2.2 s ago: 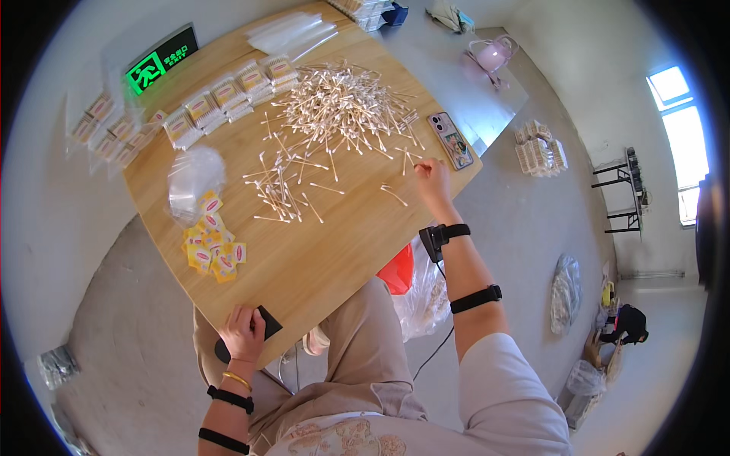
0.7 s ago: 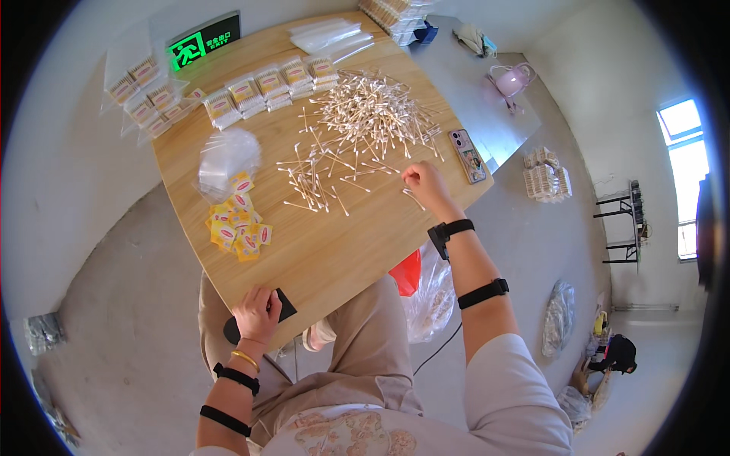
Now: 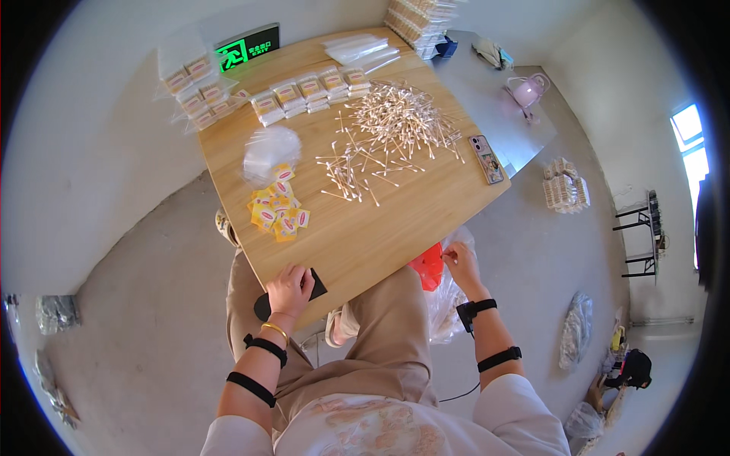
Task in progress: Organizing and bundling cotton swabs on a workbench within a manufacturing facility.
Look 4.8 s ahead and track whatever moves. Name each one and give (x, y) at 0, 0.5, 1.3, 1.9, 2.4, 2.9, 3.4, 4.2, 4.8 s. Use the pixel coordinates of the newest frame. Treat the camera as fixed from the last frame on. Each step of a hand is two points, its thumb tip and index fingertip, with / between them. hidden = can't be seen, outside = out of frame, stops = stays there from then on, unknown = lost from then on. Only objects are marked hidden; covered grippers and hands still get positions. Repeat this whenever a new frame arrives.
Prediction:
small clear plastic bag: hidden hidden hidden hidden (272, 148) (262, 165) (278, 282) (252, 346) (267, 354)
batch of cotton swabs: (347, 182) (346, 185) (336, 225) (340, 241) (344, 247) (341, 245) stops
left hand: (308, 273)/(302, 278) (309, 271)/(305, 274) (310, 267)/(307, 273) (274, 235)/(270, 230) (272, 164)/(260, 155) (254, 154)/(252, 154) (259, 279)/(267, 282) (221, 355)/(213, 347) (261, 367)/(259, 357)
right hand: (444, 256)/(445, 253) (349, 209)/(358, 188) (351, 227)/(352, 222) (354, 243)/(351, 231) (351, 273)/(355, 269) (349, 265)/(352, 261) (307, 275)/(300, 281) (283, 344)/(289, 341) (274, 365)/(290, 357)

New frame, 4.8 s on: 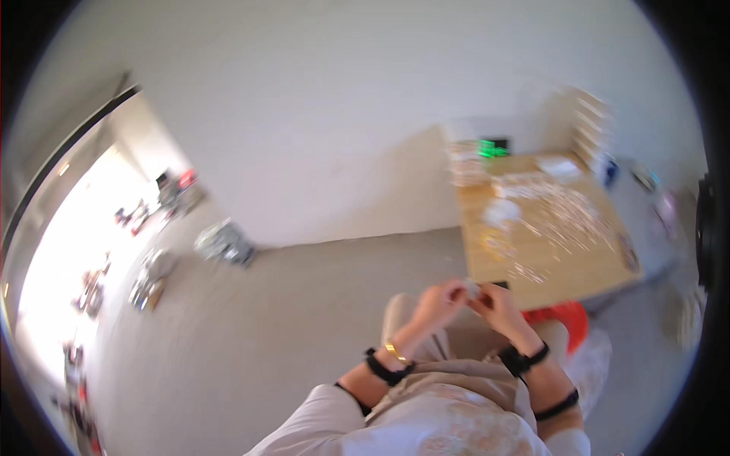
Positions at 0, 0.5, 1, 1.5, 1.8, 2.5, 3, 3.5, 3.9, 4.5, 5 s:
small clear plastic bag: (471, 291) (452, 294) (464, 294) (467, 300) (463, 304) (443, 306) (466, 297) (465, 298) (465, 298) (474, 296) (478, 295)
left hand: (464, 293)/(463, 292) (458, 300)/(449, 287) (465, 312)/(462, 286) (474, 321)/(473, 282) (467, 322)/(467, 291) (449, 316)/(442, 299) (470, 314)/(466, 290) (466, 317)/(461, 294) (465, 315)/(465, 293) (472, 311)/(474, 289) (481, 313)/(481, 286)
right hand: (468, 304)/(480, 305) (471, 299)/(476, 293) (474, 310)/(467, 306) (471, 312)/(464, 308) (468, 312)/(463, 311) (506, 308)/(501, 312) (514, 316)/(509, 319) (484, 312)/(487, 299) (480, 330)/(480, 311) (491, 329)/(492, 327) (506, 316)/(507, 310)

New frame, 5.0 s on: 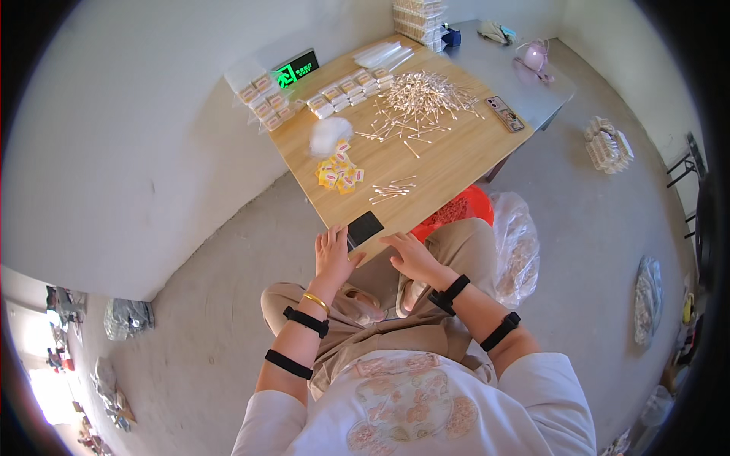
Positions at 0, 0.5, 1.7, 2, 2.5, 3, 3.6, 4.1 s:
small clear plastic bag: (347, 239) (332, 247) stops
left hand: (361, 255)/(345, 228) (378, 260)/(366, 232) (414, 223)/(406, 193) (415, 212)/(401, 184) (413, 218)/(400, 190) (412, 218)/(399, 187) (409, 194)/(388, 168) (401, 200)/(381, 176)
right hand: (389, 249)/(386, 242) (417, 239)/(414, 226) (417, 162)/(419, 160) (397, 167)/(395, 160) (386, 150)/(384, 146) (420, 171)/(417, 165) (425, 195)/(421, 182) (422, 188)/(414, 178)

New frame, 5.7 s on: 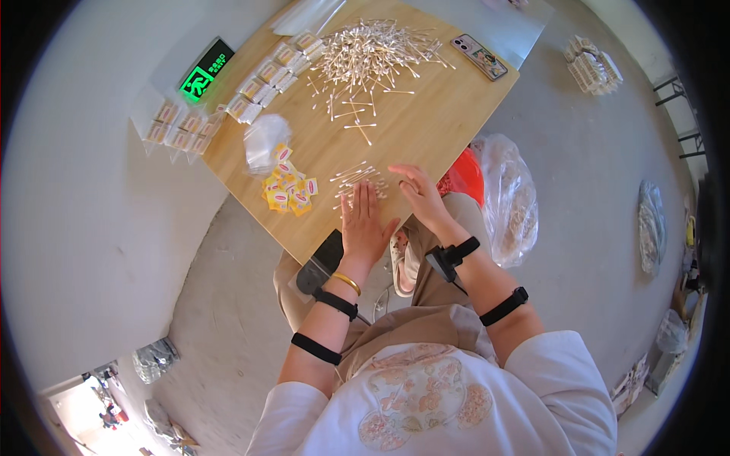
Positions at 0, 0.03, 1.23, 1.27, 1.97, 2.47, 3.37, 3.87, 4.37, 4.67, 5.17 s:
right hand: (402, 185)/(391, 170) (402, 185)/(391, 170) (400, 185)/(391, 172) (399, 184)/(391, 171) (365, 181)/(358, 156) (403, 166)/(398, 147) unknown

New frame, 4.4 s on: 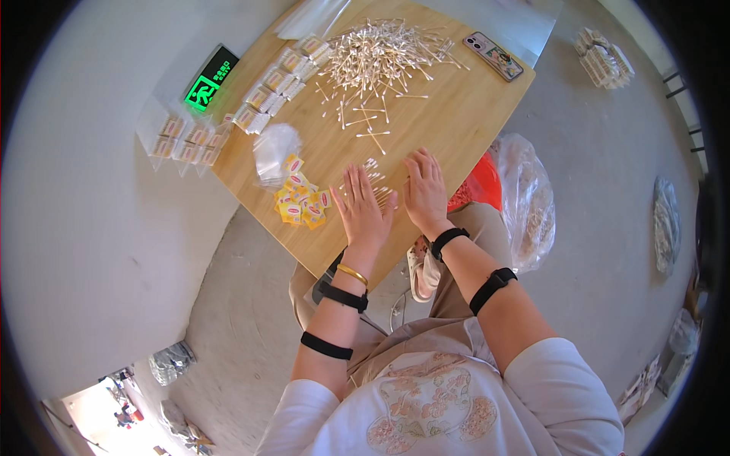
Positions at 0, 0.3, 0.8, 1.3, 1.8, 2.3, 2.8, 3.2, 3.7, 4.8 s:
small bunch of cotton swabs: hidden hidden hidden hidden hidden hidden (370, 134) (370, 134) (369, 133) (352, 136)
right hand: (410, 181)/(408, 159) (410, 182)/(409, 160) (387, 182)/(379, 161) (364, 189)/(352, 162) (410, 185)/(403, 162) (415, 198)/(411, 176) (408, 204)/(401, 178) (383, 207)/(374, 181) (391, 147)/(390, 128) (367, 140)/(359, 133)

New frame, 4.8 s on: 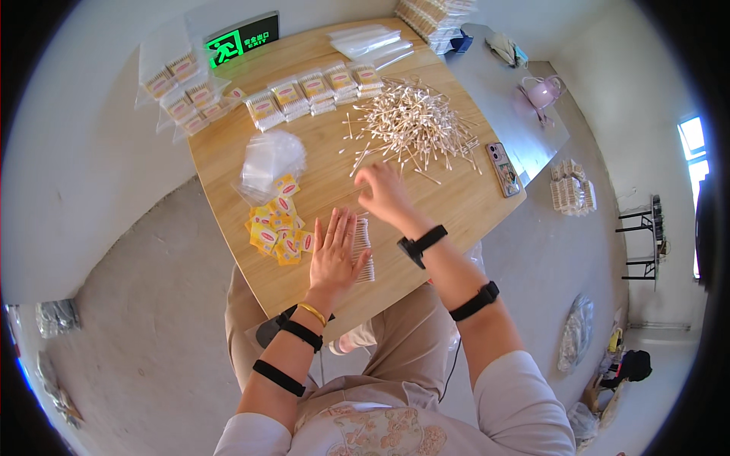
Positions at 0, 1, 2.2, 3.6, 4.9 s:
small bunch of cotton swabs: (362, 188) (354, 204) stops
left hand: (368, 250)/(352, 215) (354, 233)/(333, 200) (359, 231)/(345, 190) (358, 227)/(349, 187) (355, 233)/(341, 196)
right hand: (363, 195)/(359, 184) (388, 208)/(387, 191) (386, 208)/(384, 214) (382, 207)/(377, 215) (396, 183)/(411, 168)

